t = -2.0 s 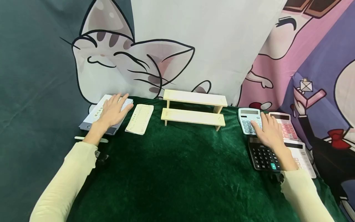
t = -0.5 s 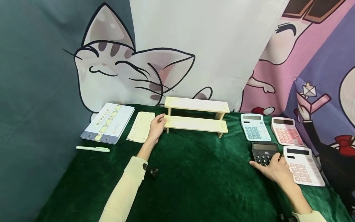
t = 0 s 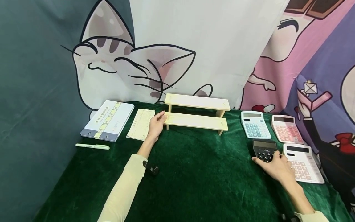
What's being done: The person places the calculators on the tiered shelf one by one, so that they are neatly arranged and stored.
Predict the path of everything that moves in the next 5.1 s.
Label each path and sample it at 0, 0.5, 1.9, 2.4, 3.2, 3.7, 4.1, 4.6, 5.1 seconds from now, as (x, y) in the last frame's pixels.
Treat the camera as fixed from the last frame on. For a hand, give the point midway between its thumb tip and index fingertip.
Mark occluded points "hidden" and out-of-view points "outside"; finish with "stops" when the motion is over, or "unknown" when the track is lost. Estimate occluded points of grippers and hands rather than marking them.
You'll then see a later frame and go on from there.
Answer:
black calculator: (267, 154) (264, 150) (235, 127) (210, 115) (181, 92) stops
right hand: (267, 156) (264, 152) (235, 130) (210, 116) (181, 93) (178, 91) (178, 90) (178, 89) (181, 87)

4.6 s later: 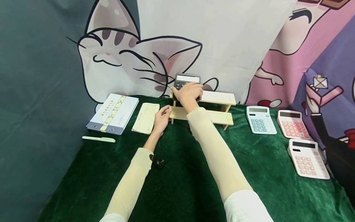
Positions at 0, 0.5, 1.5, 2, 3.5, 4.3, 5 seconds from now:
light blue calculator: (261, 120) (261, 120) (261, 120) (261, 120) (258, 119) (258, 112) (250, 103)
right hand: (183, 84) (186, 81) (234, 87) (260, 104) (261, 120) (259, 114) (250, 105)

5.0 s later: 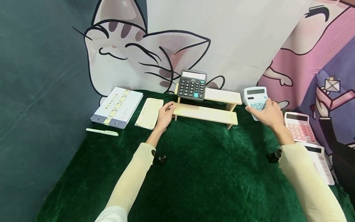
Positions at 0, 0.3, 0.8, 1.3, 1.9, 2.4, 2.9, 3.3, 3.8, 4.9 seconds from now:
light blue calculator: (257, 103) (254, 98) (241, 95) (228, 90) stops
right hand: (257, 105) (254, 102) (242, 96) (229, 92) (227, 88) (225, 88) (226, 85) (240, 85) (264, 100) (305, 145)

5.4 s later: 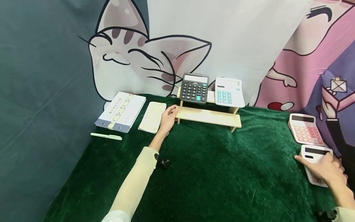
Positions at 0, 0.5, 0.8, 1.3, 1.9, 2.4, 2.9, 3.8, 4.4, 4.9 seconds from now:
white calculator with pale pink keys: (321, 166) (320, 166) (317, 163) (310, 160) (293, 155) (276, 151) (258, 146) (222, 129) (203, 122) (199, 117)
right hand: (318, 157) (320, 159) (316, 155) (308, 155) (286, 149) (271, 142) (251, 140) (215, 125) (197, 116) (193, 111)

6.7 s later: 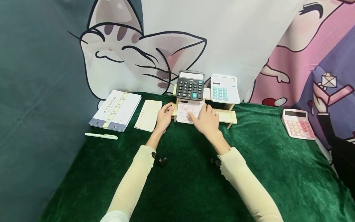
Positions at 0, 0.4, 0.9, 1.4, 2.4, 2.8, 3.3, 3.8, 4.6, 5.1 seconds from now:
pink calculator: (298, 124) (298, 124) (298, 124) (298, 124) (298, 124) (298, 124) (298, 124) (297, 123) (285, 121) (270, 123)
right hand: (197, 108) (209, 118) (246, 121) (265, 122) (294, 129) (300, 131) (301, 132) (302, 132) (290, 130) (274, 133)

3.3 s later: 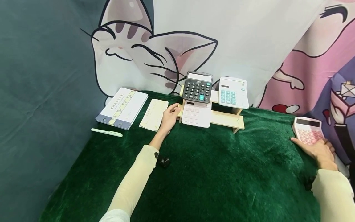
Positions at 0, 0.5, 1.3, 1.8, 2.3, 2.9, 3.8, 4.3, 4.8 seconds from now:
pink calculator: (311, 133) (310, 133) (297, 129) (280, 131) (261, 134) (246, 135) (232, 124) (229, 120) (229, 120)
right hand: (314, 142) (314, 142) (301, 139) (283, 141) (266, 140) (250, 140) (235, 129) (232, 124) (228, 129)

